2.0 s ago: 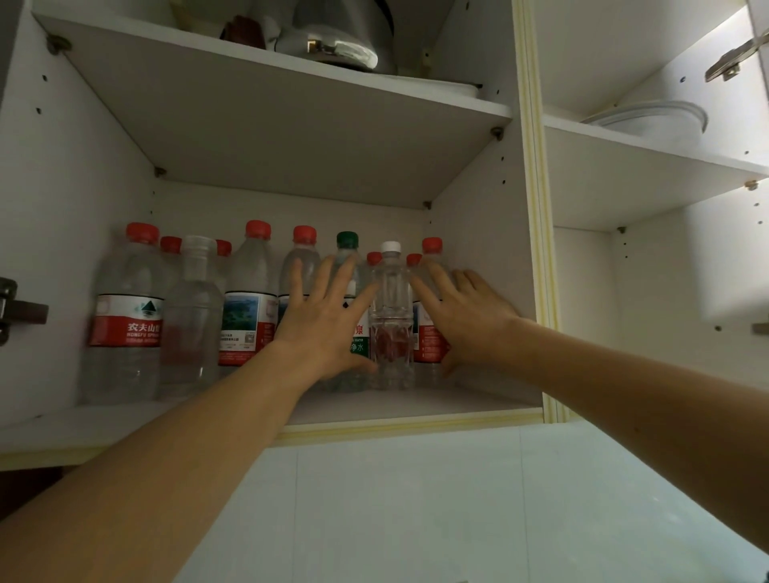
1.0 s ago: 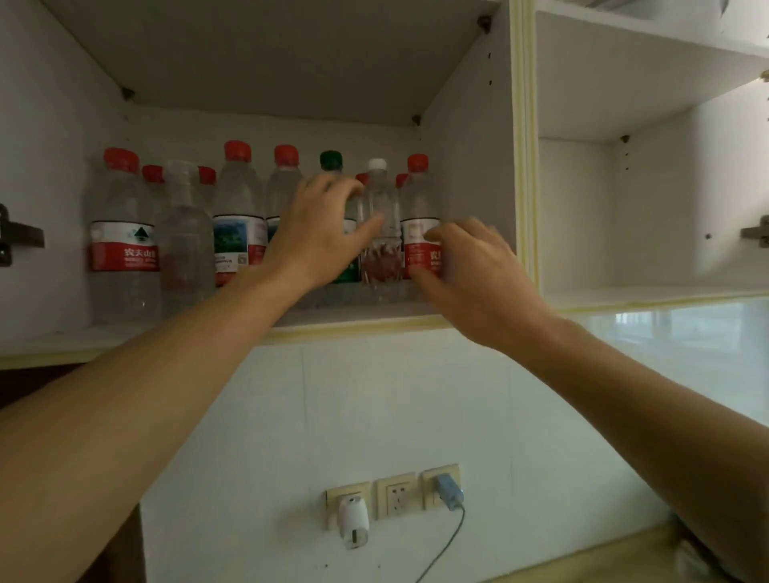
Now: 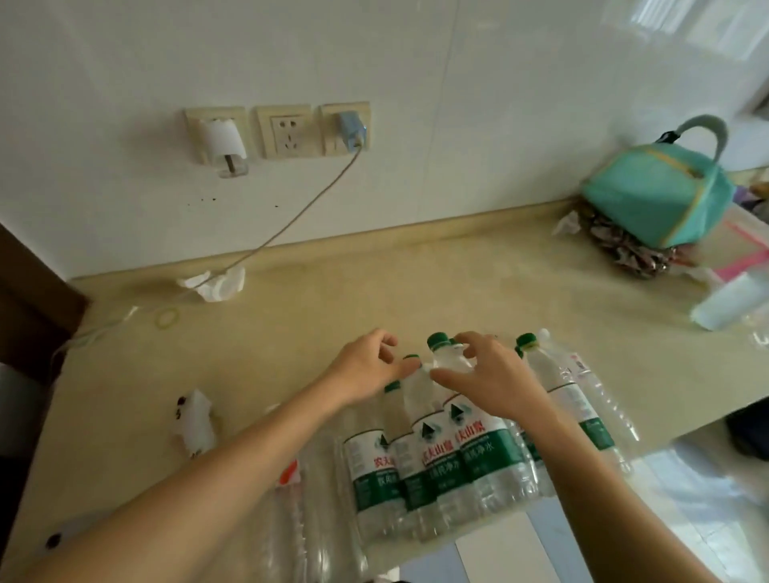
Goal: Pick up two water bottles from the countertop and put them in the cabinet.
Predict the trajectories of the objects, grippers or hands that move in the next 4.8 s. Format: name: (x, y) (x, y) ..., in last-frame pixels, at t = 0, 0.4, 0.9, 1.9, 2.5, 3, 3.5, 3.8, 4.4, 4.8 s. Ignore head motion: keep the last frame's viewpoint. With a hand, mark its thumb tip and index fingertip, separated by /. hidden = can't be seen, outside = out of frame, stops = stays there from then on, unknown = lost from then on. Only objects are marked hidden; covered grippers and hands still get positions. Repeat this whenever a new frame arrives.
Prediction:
green-capped, green-label water bottle: (439, 447) (447, 433) (436, 420) (449, 288) (417, 295) (542, 139) hidden hidden hidden outside
green-capped, green-label water bottle: (478, 427) (493, 405) (489, 351) (490, 278) (472, 282) (702, 110) hidden hidden hidden hidden
left hand: (423, 354)/(399, 340) (424, 359)/(407, 356) (408, 343)/(416, 357) (404, 281)/(398, 260) (418, 317)/(380, 290) (493, 191)/(436, 124) unknown
right hand: (429, 370)/(455, 334) (444, 374)/(460, 332) (477, 331)/(505, 287) (443, 294)/(453, 256) (441, 318)/(448, 287) (562, 194)/(567, 151) unknown

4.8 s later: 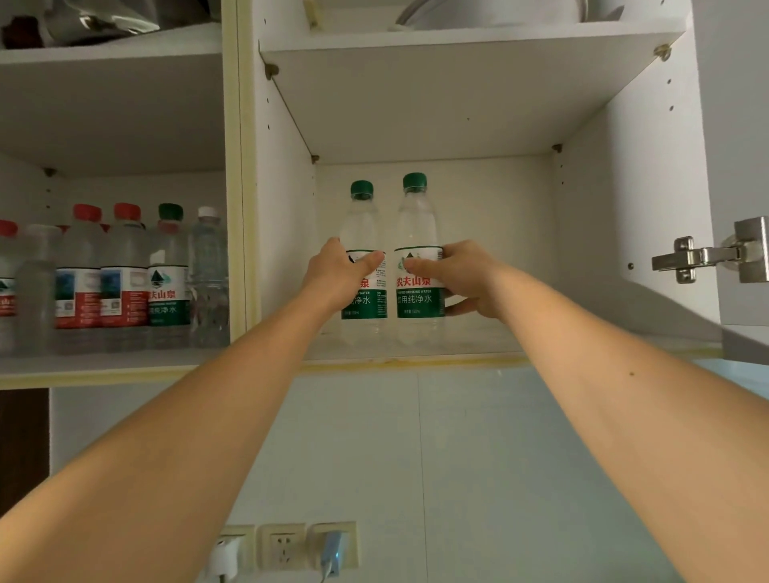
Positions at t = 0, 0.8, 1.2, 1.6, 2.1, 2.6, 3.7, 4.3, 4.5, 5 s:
green-capped bottle with red and white label: outside outside outside outside outside outside outside outside outside (354, 523)
green-capped, green-label water bottle: outside outside outside outside outside outside outside outside outside (466, 561)
left hand: (381, 251)/(357, 254) (376, 320)/(347, 285) outside outside outside outside outside outside outside (388, 528)/(367, 474)
right hand: (403, 265)/(409, 272) (437, 357)/(421, 331) outside outside outside outside outside outside outside (445, 571)/(466, 520)

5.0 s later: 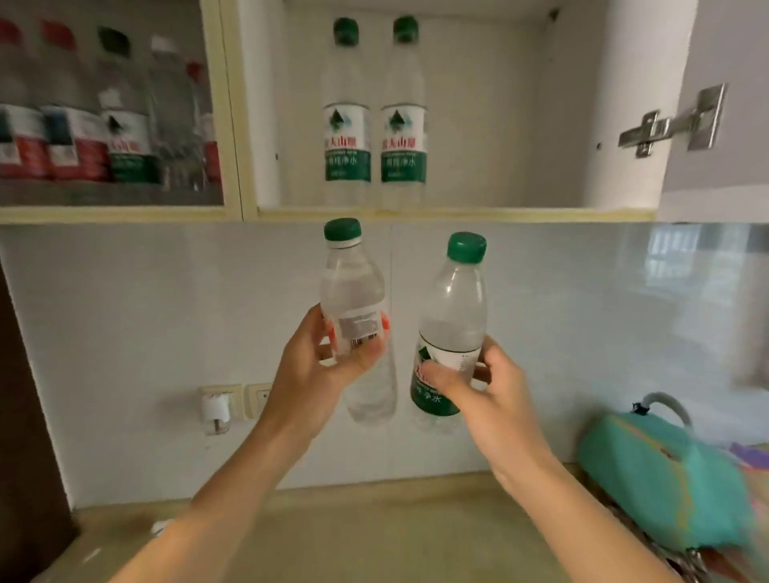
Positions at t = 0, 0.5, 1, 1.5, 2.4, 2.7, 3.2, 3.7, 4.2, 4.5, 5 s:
green-capped bottle with red and white label: (358, 322) (377, 32) (408, 89) (442, 115) (480, 53) stops
green-capped, green-label water bottle: (449, 334) (514, 63) (488, 127) (500, 138) (493, 147) stops
green-label bottle with yellow neck ring: outside outside outside outside outside outside outside outside outside outside (492, 566)
left hand: (382, 334)/(360, 305) (403, 42)/(380, 39) (420, 96)/(397, 102) (457, 118)/(430, 126) (462, 186)/(463, 187) (414, 359)/(406, 388) outside outside (448, 520)/(457, 526) (456, 510)/(461, 504) (468, 551)/(465, 532)
right hand: (423, 368)/(440, 336) (492, 65)/(496, 69) (476, 111)/(479, 120) (493, 128)/(498, 134) (520, 265)/(515, 243) (492, 409)/(497, 447) outside outside outside outside/(521, 557) outside/(521, 555)

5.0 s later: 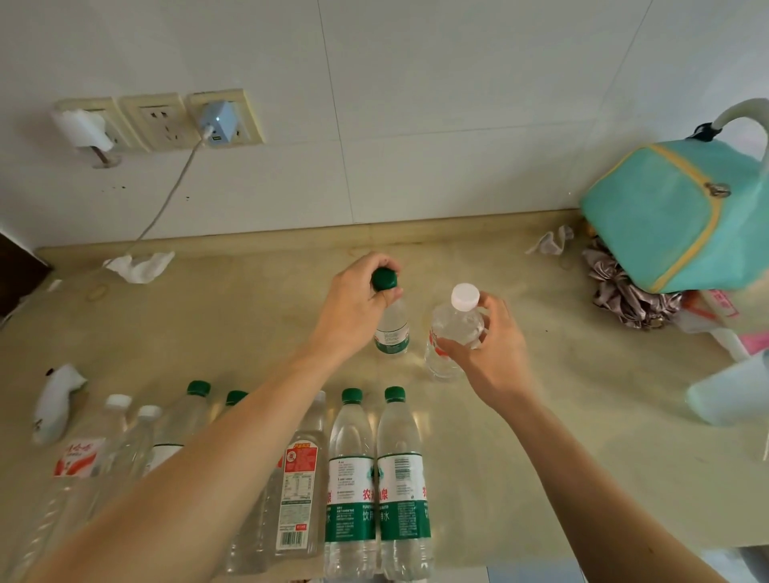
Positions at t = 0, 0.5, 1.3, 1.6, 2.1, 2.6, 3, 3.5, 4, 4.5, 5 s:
green-label bottle with yellow neck ring: (389, 313) (389, 303) (374, 290) (308, 156) hidden hidden hidden outside outside outside outside
white-capped bottle with red and white label: (454, 333) (454, 325) (448, 307) (429, 175) hidden hidden hidden hidden hidden outside outside
left hand: (399, 292)/(399, 275) (409, 313)/(382, 258) (397, 323)/(366, 282) (327, 211)/(282, 136) unknown
right hand: (436, 341)/(465, 297) (427, 365)/(472, 320) (426, 338)/(459, 313) (386, 230)/(437, 184) unknown

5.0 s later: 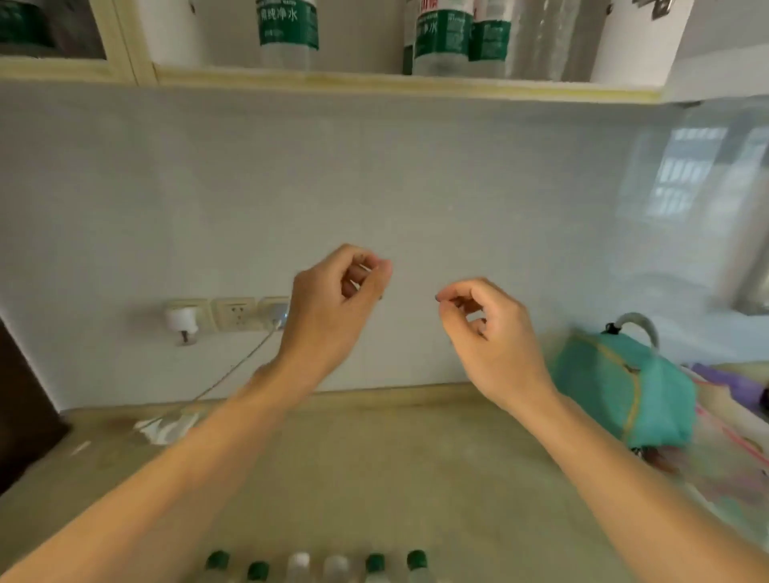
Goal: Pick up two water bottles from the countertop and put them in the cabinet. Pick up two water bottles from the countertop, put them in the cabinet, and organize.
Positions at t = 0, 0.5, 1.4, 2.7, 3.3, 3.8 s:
green-capped, green-label water bottle: (376, 569) (376, 569) outside (407, 506) (399, 510) (399, 382)
green-capped, green-label water bottle: (418, 567) (418, 567) outside (442, 516) (440, 515) (470, 371)
left hand: (387, 262)/(385, 273) (386, 533)/(373, 522) (397, 559)/(385, 528) (414, 572)/(387, 495) (409, 572)/(380, 518) (413, 405)/(388, 359)
right hand: (443, 304)/(435, 305) (414, 564)/(427, 534) (416, 576)/(425, 556) (427, 573)/(457, 513) (420, 566)/(435, 521) (437, 415)/(457, 378)

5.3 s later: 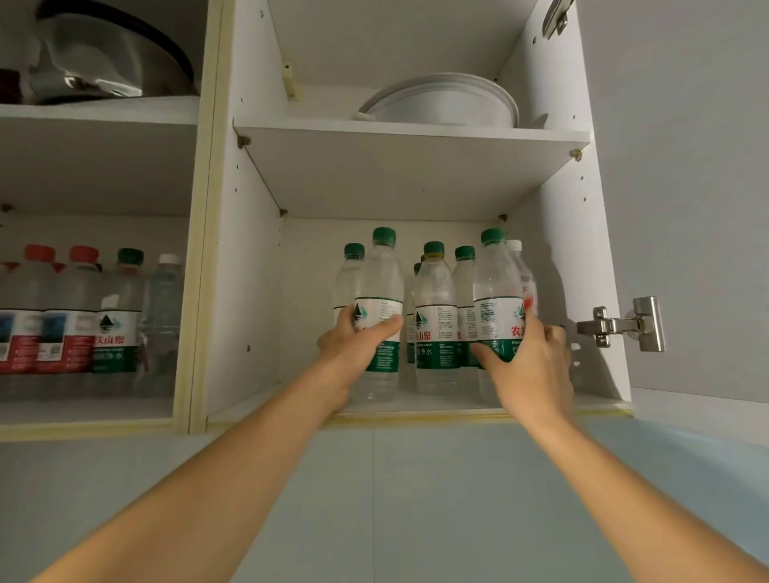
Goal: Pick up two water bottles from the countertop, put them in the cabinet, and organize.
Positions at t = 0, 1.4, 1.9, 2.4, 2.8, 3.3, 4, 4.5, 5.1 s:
green-capped, green-label water bottle: (348, 295) (363, 315) (320, 316) (297, 316) (301, 324) (299, 324) (301, 327) (299, 327) (297, 305)
green-capped, green-label water bottle: (380, 315) (409, 315) (377, 317) (349, 318) (337, 324) (337, 324) (333, 324) (328, 321) (333, 313)
left hand: (404, 317)/(376, 310) (379, 341)/(352, 315) (340, 346)/(311, 308) (315, 347)/(274, 293) (293, 368)/(317, 292) (295, 360)/(311, 287) (290, 357)/(297, 284) (297, 353)/(303, 280) (400, 314)/(385, 277)
right hand: (472, 343)/(524, 307) (394, 350)/(429, 304) (363, 360)/(380, 327) (343, 363)/(350, 344) (329, 360)/(340, 342) (333, 360)/(352, 311) (330, 361)/(343, 283) (326, 356)/(341, 286) (417, 303)/(416, 283)

